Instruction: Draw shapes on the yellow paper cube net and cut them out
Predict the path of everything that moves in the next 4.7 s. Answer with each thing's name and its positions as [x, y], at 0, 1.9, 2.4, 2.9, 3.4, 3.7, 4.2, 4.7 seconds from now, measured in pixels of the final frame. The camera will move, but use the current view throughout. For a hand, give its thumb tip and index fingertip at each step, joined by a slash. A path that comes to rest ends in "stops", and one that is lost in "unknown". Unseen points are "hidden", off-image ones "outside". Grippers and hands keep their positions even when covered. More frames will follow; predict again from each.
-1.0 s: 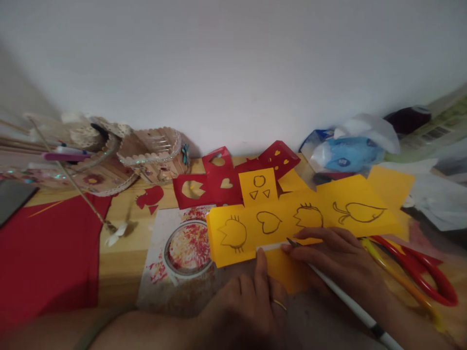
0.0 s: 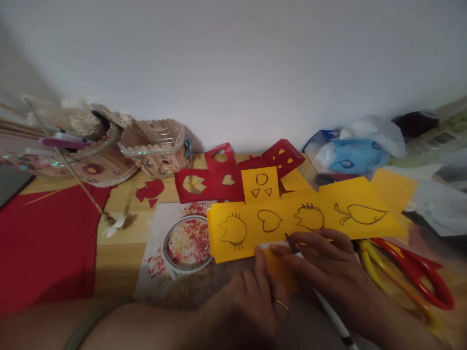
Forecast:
white marker pen with black tip: [320, 297] hidden [353, 306] [358, 291] [350, 293] [347, 290] [343, 289] [343, 292]
left hand: [272, 285]/[266, 277] [282, 294]/[266, 291] [283, 297]/[270, 297] [283, 302]/[270, 300] [285, 303]/[267, 297] [286, 308]/[267, 299] [282, 317]/[259, 296] [281, 310]/[266, 296]

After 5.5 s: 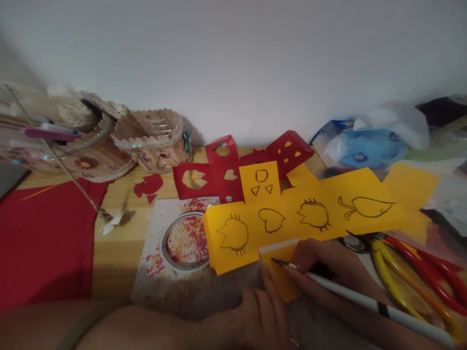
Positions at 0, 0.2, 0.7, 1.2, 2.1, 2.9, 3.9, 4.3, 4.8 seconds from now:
white marker pen with black tip: [351, 295] [352, 295] [355, 291] [353, 290] [362, 301] [358, 300] [358, 304] [357, 301] [360, 307]
left hand: [285, 315]/[268, 289] [289, 317]/[270, 289] [286, 319]/[272, 292] [287, 312]/[268, 292] [290, 316]/[275, 287] [288, 314]/[278, 287] [292, 314]/[277, 290] [290, 313]/[276, 291] [290, 313]/[273, 297]
right hand: [286, 266]/[302, 281] [286, 266]/[302, 281] [288, 263]/[307, 280] [287, 263]/[305, 279] [293, 269]/[312, 285] [292, 265]/[316, 287] [290, 268]/[315, 288] [291, 264]/[314, 285] [293, 270]/[319, 291]

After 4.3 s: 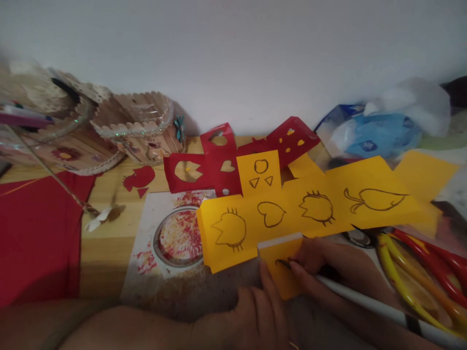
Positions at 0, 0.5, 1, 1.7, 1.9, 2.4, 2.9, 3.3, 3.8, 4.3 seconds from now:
white marker pen with black tip: [365, 301] [368, 308] [371, 312] [383, 316] [375, 315] [394, 298] [386, 298] [382, 297] [382, 297] [376, 298]
left hand: [290, 311]/[275, 288] [290, 312]/[272, 294] [289, 312]/[273, 291] [290, 311]/[273, 292] [291, 311]/[273, 296] [291, 303]/[274, 298] [292, 307]/[275, 297] [290, 307]/[270, 292] [290, 310]/[273, 304] [288, 308]/[271, 302]
right hand: [292, 260]/[317, 283] [294, 267]/[323, 290] [297, 272]/[325, 295] [305, 276]/[334, 297] [302, 277]/[330, 300] [308, 257]/[345, 285] [310, 259]/[341, 284] [304, 255]/[333, 281] [306, 254]/[337, 281] [305, 254]/[333, 280]

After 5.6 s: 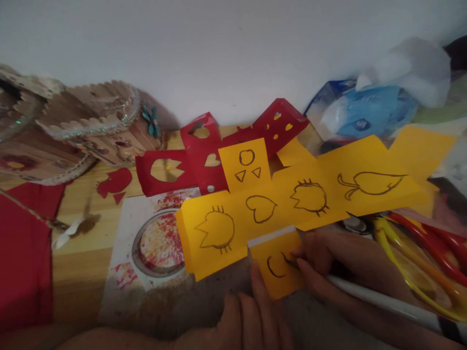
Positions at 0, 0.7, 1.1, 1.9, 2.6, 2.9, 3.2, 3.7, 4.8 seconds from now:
white marker pen with black tip: [379, 300] [384, 298] [385, 308] [378, 294] [348, 273] [344, 273] [343, 273] [343, 273] [356, 281]
left hand: [263, 337]/[267, 301] [261, 340]/[264, 306] [267, 326]/[262, 303] [274, 319]/[266, 303] [282, 320]/[264, 303] [284, 325]/[263, 304] [287, 331]/[262, 310] [281, 331]/[264, 298] [284, 318]/[267, 294]
right hand: [300, 254]/[334, 281] [305, 256]/[344, 286] [304, 268]/[341, 294] [297, 251]/[331, 278] [276, 252]/[299, 268] [274, 250]/[293, 265] [275, 249]/[295, 263] [274, 252]/[292, 264] [282, 251]/[309, 272]

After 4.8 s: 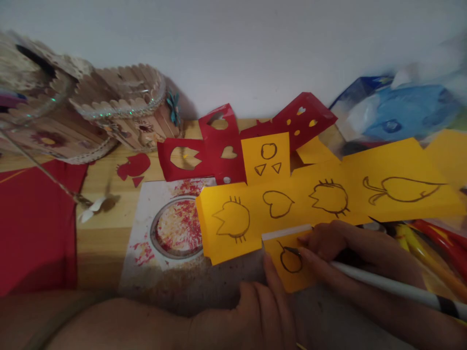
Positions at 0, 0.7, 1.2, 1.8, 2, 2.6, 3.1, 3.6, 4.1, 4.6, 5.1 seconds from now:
white marker pen with black tip: [381, 284] [380, 286] [377, 281] [371, 278] [371, 279] [373, 278] [380, 282] [383, 283] [385, 284] [388, 286] [390, 286]
right hand: [299, 247]/[327, 271] [296, 248]/[324, 272] [293, 247]/[315, 266] [291, 247]/[309, 262] [290, 248]/[308, 263] [292, 243]/[311, 260] [294, 246]/[317, 265] [298, 246]/[326, 269] [299, 244]/[327, 267] [301, 247]/[335, 272] [304, 244]/[336, 271]

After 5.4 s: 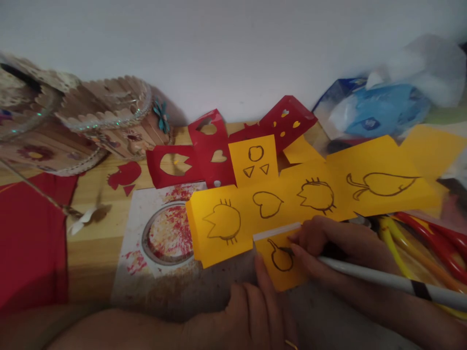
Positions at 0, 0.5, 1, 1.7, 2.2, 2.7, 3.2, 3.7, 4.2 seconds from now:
white marker pen with black tip: [370, 275] [377, 277] [381, 276] [373, 269] [374, 269] [373, 274] [378, 271] [374, 270] [373, 269]
left hand: [285, 304]/[270, 290] [288, 301]/[271, 292] [285, 301]/[271, 290] [286, 303]/[271, 290] [287, 304]/[270, 287] [284, 306]/[272, 289] [286, 310]/[272, 292] [285, 309]/[272, 290] [283, 316]/[271, 290]
right hand: [291, 243]/[320, 265] [296, 243]/[326, 267] [299, 241]/[327, 265] [295, 234]/[317, 254] [296, 230]/[321, 253] [295, 237]/[320, 259] [300, 234]/[328, 258] [298, 232]/[326, 258] [298, 231]/[321, 254]

